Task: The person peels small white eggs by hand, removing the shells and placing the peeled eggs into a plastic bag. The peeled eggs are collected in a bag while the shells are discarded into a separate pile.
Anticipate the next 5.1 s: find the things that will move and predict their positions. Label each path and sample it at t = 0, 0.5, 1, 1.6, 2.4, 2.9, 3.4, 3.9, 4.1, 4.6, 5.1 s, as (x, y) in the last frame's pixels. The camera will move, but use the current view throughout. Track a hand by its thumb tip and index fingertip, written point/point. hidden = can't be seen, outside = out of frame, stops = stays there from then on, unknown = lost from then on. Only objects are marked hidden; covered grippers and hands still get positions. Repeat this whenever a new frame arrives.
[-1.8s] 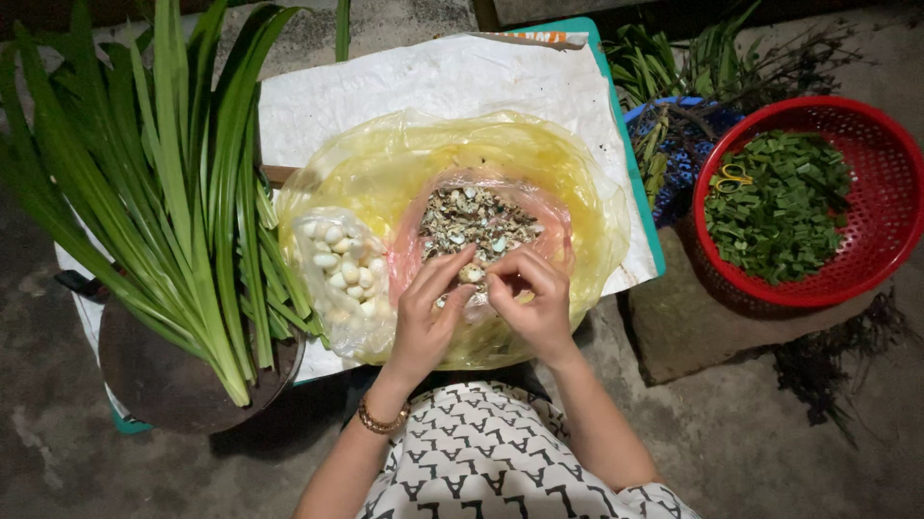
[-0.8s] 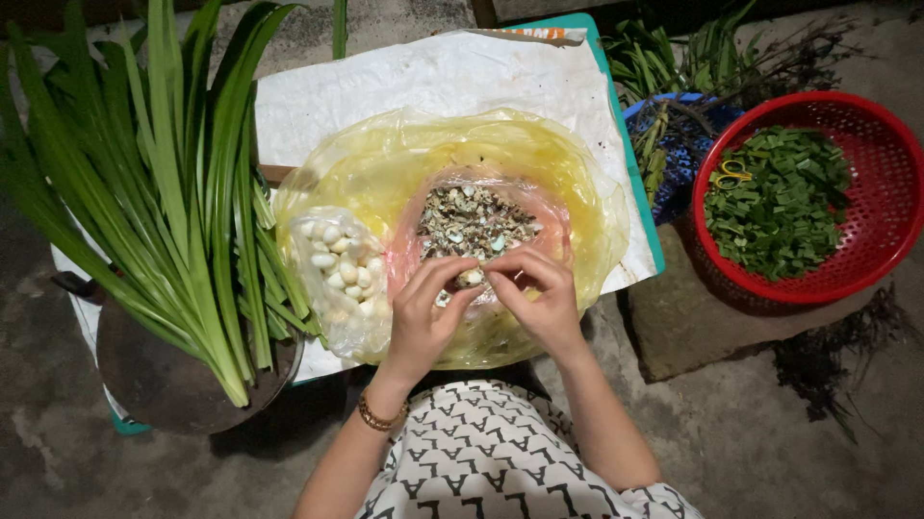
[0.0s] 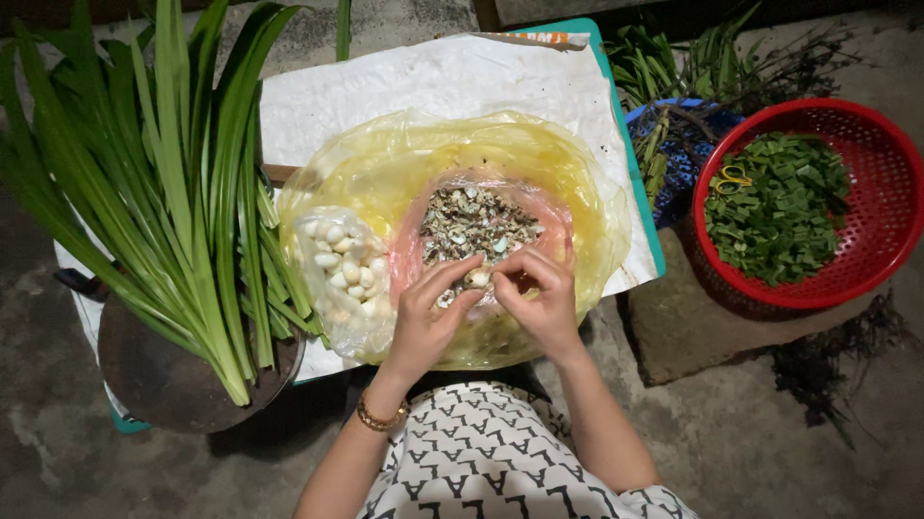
left hand: (480, 294)/(479, 258) (481, 293)/(476, 261) (474, 293)/(481, 261) (481, 300)/(483, 263) (479, 295)/(476, 262) (474, 287)/(478, 251) (478, 294)/(463, 275) (482, 295)/(466, 267) (476, 298)/(474, 272) (471, 299)/(476, 278) (483, 302)/(481, 272)
right hand: (498, 276)/(498, 275) (504, 276)/(496, 267) (494, 282)/(491, 272) (501, 280)/(499, 278) (504, 277)/(496, 268) (492, 282)/(490, 275) (484, 297)/(478, 277) (498, 287)/(494, 278) (496, 291)/(492, 281) (500, 291)/(494, 282) (502, 289)/(502, 286)

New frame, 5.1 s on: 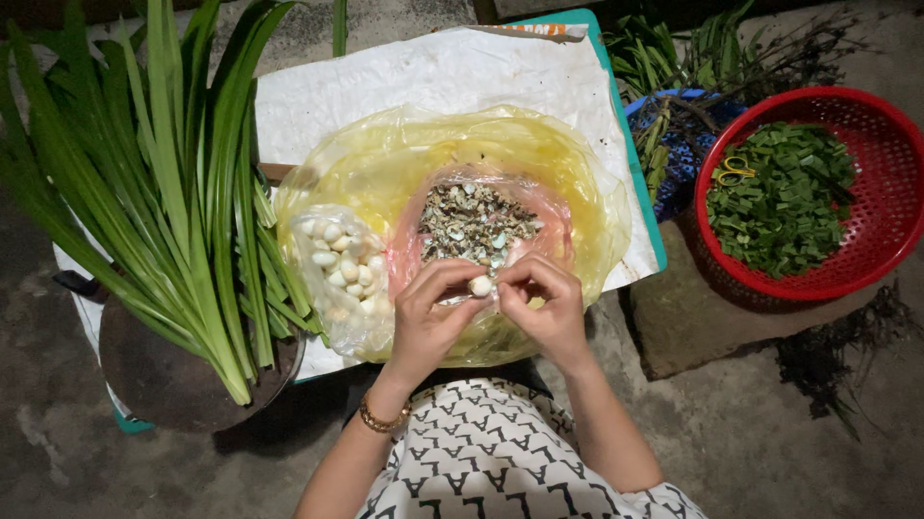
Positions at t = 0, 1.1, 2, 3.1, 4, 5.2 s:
small quail egg: (481, 285) (470, 273) (473, 273) (470, 268) (475, 273) (469, 278)
left hand: (483, 301)/(479, 271) (476, 294)/(475, 257) (479, 289)/(469, 259) (464, 285)/(471, 257) (476, 291)/(472, 260) (480, 297)/(466, 264)
right hand: (502, 287)/(501, 284) (510, 275)/(511, 275) (491, 282)/(487, 268) (508, 268)/(504, 266) (495, 267)/(490, 264) (488, 287)/(489, 275)

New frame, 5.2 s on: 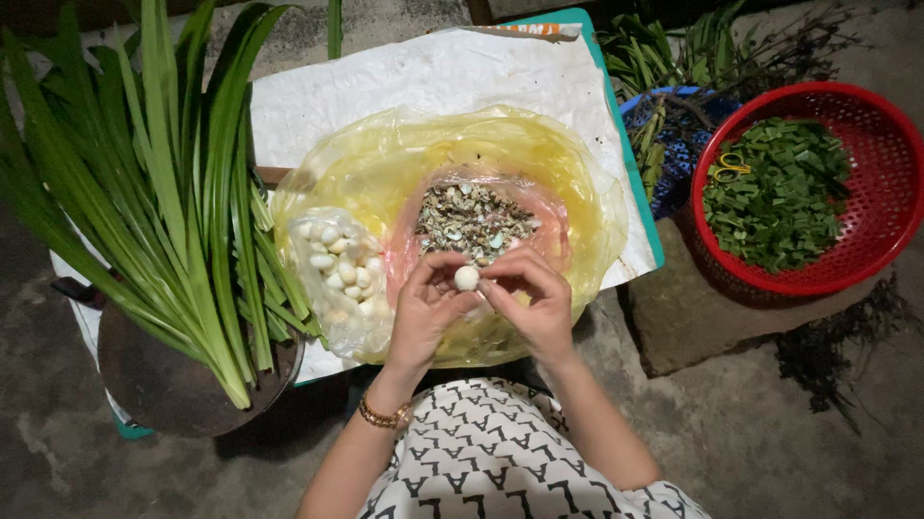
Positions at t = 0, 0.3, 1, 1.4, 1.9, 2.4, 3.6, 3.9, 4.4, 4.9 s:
small quail egg: (466, 278) (467, 289) (470, 290) (463, 278) (471, 284) (469, 281) (447, 261) (444, 269) (442, 260) (466, 277)
left hand: (478, 298)/(463, 265) (488, 306)/(464, 277) (485, 303)/(463, 280) (478, 295)/(462, 265) (478, 292)/(466, 268) (478, 299)/(469, 263) (458, 284)/(450, 248) (462, 280)/(449, 257) (450, 275)/(440, 242) (478, 288)/(469, 260)
right hand: (486, 287)/(487, 276) (487, 289)/(481, 281) (490, 284)/(487, 285) (500, 277)/(498, 271) (488, 282)/(484, 272) (496, 279)/(497, 282) (508, 281)/(507, 283) (519, 278)/(516, 280) (545, 276)/(543, 277) (488, 278)/(486, 272)

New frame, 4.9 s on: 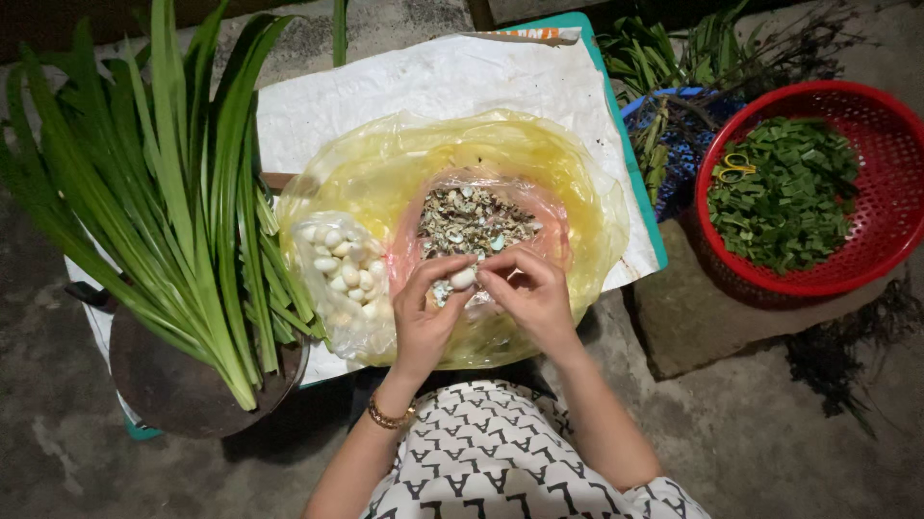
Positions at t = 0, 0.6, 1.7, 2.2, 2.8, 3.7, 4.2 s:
small quail egg: (462, 277) (443, 268) hidden hidden hidden hidden hidden
left hand: (474, 287)/(465, 260) (451, 282)/(446, 251) (368, 275)/(355, 251) (423, 282)/(424, 261) (459, 273)/(457, 250) (466, 277)/(473, 261) (468, 280)/(472, 261)
right hand: (484, 278)/(482, 272) (494, 269)/(494, 272) (479, 216)/(479, 208) (495, 259)/(483, 250) (497, 259)/(498, 240) (489, 278)/(486, 267) (487, 280)/(486, 270)

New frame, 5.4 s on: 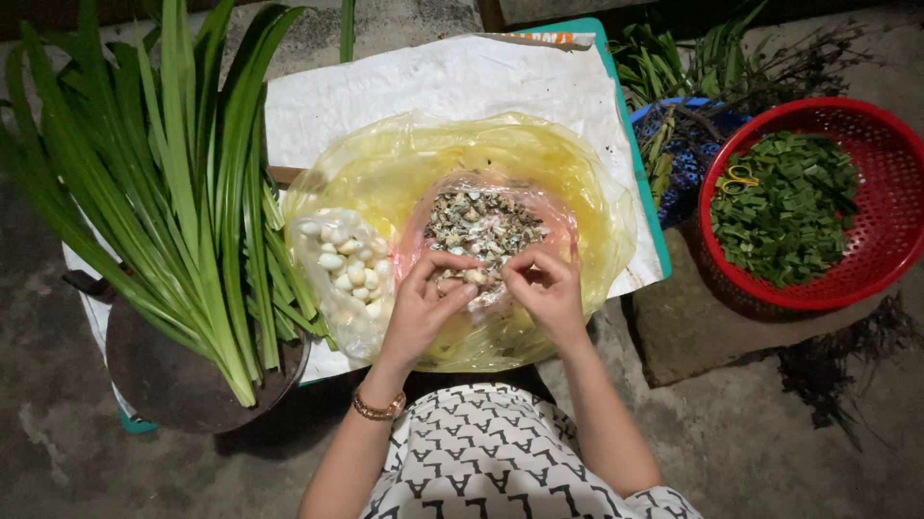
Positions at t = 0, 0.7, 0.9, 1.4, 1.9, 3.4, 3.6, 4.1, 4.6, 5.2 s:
left hand: (472, 289)/(468, 264) (482, 291)/(473, 258) (477, 292)/(475, 262) (473, 293)/(476, 269) (478, 297)/(480, 272) (471, 296)/(476, 279) (474, 296)/(476, 282) (473, 292)/(477, 264) (477, 291)/(471, 268) (477, 299)/(474, 272)
right hand: (506, 271)/(507, 272) (502, 282)/(500, 276) (496, 285)/(493, 276) (494, 285)/(492, 273) (502, 284)/(499, 273) (493, 287)/(492, 278) (494, 285)/(491, 279) (507, 276)/(505, 277) (495, 284)/(493, 275) (498, 279)/(496, 274)

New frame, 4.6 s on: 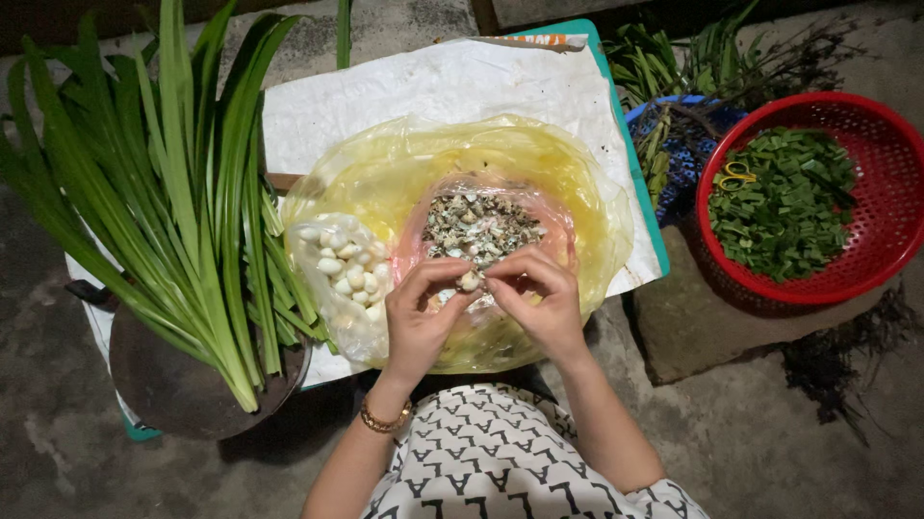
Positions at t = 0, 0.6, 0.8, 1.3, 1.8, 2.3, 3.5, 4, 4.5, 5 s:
right hand: (492, 284)/(490, 275) (494, 279)/(493, 274) (496, 277)/(494, 277) (495, 279)/(495, 265) (501, 280)/(502, 275) (511, 271)/(510, 269) (500, 276)/(496, 269) (486, 294)/(484, 278) (489, 289)/(483, 279) (494, 281)/(492, 279)

